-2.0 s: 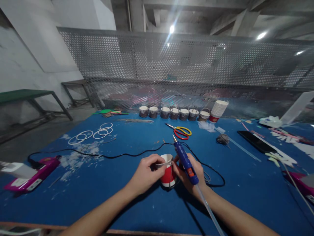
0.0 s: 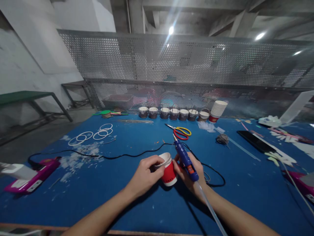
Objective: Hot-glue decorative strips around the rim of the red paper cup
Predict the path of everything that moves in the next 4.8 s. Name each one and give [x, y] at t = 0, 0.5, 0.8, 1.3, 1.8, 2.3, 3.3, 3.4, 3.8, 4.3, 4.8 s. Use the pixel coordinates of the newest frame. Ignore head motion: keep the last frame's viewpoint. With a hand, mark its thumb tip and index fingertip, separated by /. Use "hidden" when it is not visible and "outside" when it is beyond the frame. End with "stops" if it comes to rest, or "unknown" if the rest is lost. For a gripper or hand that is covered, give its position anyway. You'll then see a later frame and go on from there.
red paper cup: [168, 170] [162, 159] [163, 160] [157, 155] [157, 155] [157, 156] [158, 160] [158, 159] [163, 161] [167, 169] [165, 170]
blue hot glue gun: [185, 161] [191, 159] [185, 161] [180, 167] [178, 168] [178, 168] [184, 160] [187, 159] [181, 163] [183, 161] [183, 162]
thin brown twine: [170, 163] [167, 160] [166, 162] [160, 161] [160, 161] [160, 162] [162, 162] [162, 161] [165, 162] [169, 163] [169, 165]
left hand: [163, 168]/[166, 172] [157, 159]/[161, 164] [158, 160]/[159, 165] [154, 155]/[154, 159] [153, 156]/[154, 161] [153, 156]/[154, 161] [152, 156]/[152, 159] [152, 155]/[151, 159] [162, 164]/[162, 168] [165, 167]/[169, 169] [162, 166]/[167, 169]
right hand: [174, 162]/[177, 162] [178, 160]/[178, 161] [173, 164]/[175, 165] [173, 170]/[180, 179] [172, 170]/[180, 179] [173, 172]/[181, 180] [175, 165]/[185, 172] [176, 163]/[186, 172] [169, 165]/[172, 164] [173, 164]/[176, 166] [172, 165]/[175, 166]

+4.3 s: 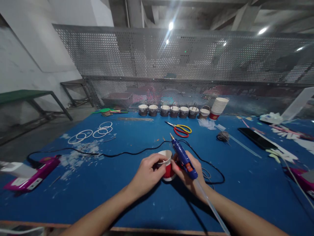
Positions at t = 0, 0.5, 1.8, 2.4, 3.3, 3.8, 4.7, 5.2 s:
red paper cup: [167, 167] [165, 168] [165, 165] [165, 167] [155, 152] [155, 152] [157, 154] [164, 164]
blue hot glue gun: [184, 158] [183, 159] [184, 157] [184, 157] [180, 164] [178, 166] [181, 161] [183, 162]
thin brown twine: [169, 161] [169, 162] [169, 158] [169, 161] [158, 155] [158, 157] [160, 158] [166, 159]
left hand: [166, 164]/[169, 167] [162, 163]/[167, 167] [163, 161]/[165, 165] [161, 164]/[163, 169] [153, 154]/[154, 156] [153, 154]/[154, 157] [151, 154]/[151, 158] [161, 161]/[161, 164]
right hand: [173, 161]/[176, 164] [173, 163]/[176, 163] [172, 162]/[174, 160] [172, 161]/[176, 163] [172, 167]/[179, 178] [170, 169]/[179, 179] [173, 164]/[183, 173] [170, 163]/[172, 161]

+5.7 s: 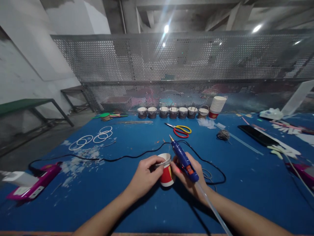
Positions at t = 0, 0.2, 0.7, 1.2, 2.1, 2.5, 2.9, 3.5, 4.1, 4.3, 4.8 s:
red paper cup: [166, 170] [166, 171] [165, 171] [165, 165] [158, 156] [164, 162] [160, 152] [156, 150] [156, 153] [156, 154] [155, 155]
blue hot glue gun: [184, 161] [184, 160] [183, 159] [191, 153] [185, 159] [181, 160] [183, 166] [179, 168] stops
thin brown twine: [169, 164] [169, 164] [169, 164] [167, 163] [162, 160] [166, 163] [162, 157] [157, 158] [158, 160] stops
left hand: [163, 166]/[168, 169] [163, 167]/[168, 169] [162, 165]/[165, 170] [158, 163]/[159, 167] [153, 158]/[152, 165] [161, 162]/[161, 171] [156, 159]/[158, 161] [152, 157]/[155, 160] [151, 156]/[155, 160] [151, 156]/[154, 161] [149, 157]/[152, 161]
right hand: [172, 163]/[176, 165] [172, 163]/[176, 166] [171, 162]/[177, 165] [178, 155]/[181, 158] [171, 163]/[173, 163] [169, 164]/[173, 165] [171, 168]/[174, 172] [171, 170]/[180, 181] stops

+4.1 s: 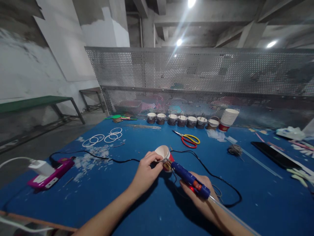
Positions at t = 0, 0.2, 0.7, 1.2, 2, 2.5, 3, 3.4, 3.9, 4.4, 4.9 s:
red paper cup: [166, 159] [166, 160] [165, 162] [164, 164] [169, 169] [173, 176] [174, 177] [174, 177] [172, 165] stops
blue hot glue gun: [189, 179] [189, 179] [188, 179] [191, 177] [196, 169] [191, 170] [193, 169] [194, 167] [202, 162] [195, 170] [193, 174]
thin brown twine: [167, 167] [168, 167] [168, 168] [167, 170] [172, 171] [176, 171] [177, 171] [177, 171] [177, 168] [175, 168] [174, 167]
left hand: [161, 162]/[164, 166] [160, 162]/[163, 167] [159, 163]/[161, 167] [157, 162]/[159, 167] [163, 165]/[163, 170] [172, 170]/[173, 177] [172, 173]/[174, 179] [171, 171]/[173, 176] [164, 164]/[165, 167] [166, 165]/[167, 170] [168, 170]/[169, 172]
right hand: [182, 180]/[191, 192] [181, 180]/[191, 191] [181, 181]/[192, 192] [182, 180]/[193, 190] [181, 172]/[183, 171] [180, 172]/[183, 175] [180, 172]/[185, 175] [182, 170]/[185, 173] [189, 164]/[189, 166] [182, 172]/[184, 171] [179, 176]/[182, 177]

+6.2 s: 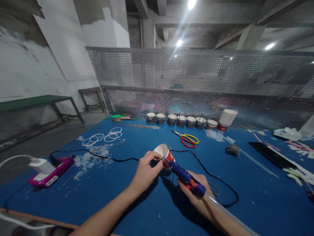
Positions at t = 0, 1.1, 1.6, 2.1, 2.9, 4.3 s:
red paper cup: [165, 157] [165, 160] [166, 162] [166, 162] [172, 170] [172, 174]
blue hot glue gun: [185, 177] [189, 174] [188, 175] [190, 175] [189, 170] [191, 168]
thin brown twine: [166, 163] [169, 165] [169, 167] [169, 166] [174, 168] [176, 168]
left hand: [161, 161]/[162, 164] [160, 162]/[159, 164] [160, 162]/[159, 164] [160, 162]/[160, 165] [171, 170]/[171, 175] [168, 167]/[171, 172]
right hand: [178, 179]/[186, 190] [181, 177]/[191, 187] [180, 177]/[189, 187] [181, 177]/[191, 188] [177, 171]/[179, 170] [178, 171]/[182, 170]

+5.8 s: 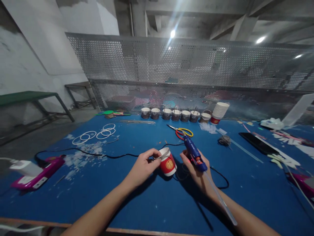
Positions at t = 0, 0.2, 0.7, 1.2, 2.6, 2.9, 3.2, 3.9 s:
red paper cup: [167, 162] [164, 158] [159, 151] [160, 153] [159, 158] [159, 158] [159, 157] [166, 158]
blue hot glue gun: [194, 153] [191, 158] [182, 167] [180, 169] [182, 166] [185, 161] [179, 169] [183, 162]
thin brown twine: [172, 161] [168, 158] [161, 156] [161, 158] [161, 164] [161, 164] [161, 163] [168, 161]
left hand: [161, 161]/[162, 162] [161, 157]/[162, 158] [157, 154]/[159, 155] [156, 155]/[160, 157] [151, 156]/[155, 158] [151, 156]/[155, 159] [153, 157]/[156, 160] [164, 161]/[164, 166]
right hand: [182, 155]/[184, 157] [179, 159]/[181, 162] [174, 170]/[183, 179] [174, 171]/[182, 180] [174, 169]/[186, 178] [177, 164]/[186, 173] [172, 173]/[182, 182] [171, 164]/[174, 161]

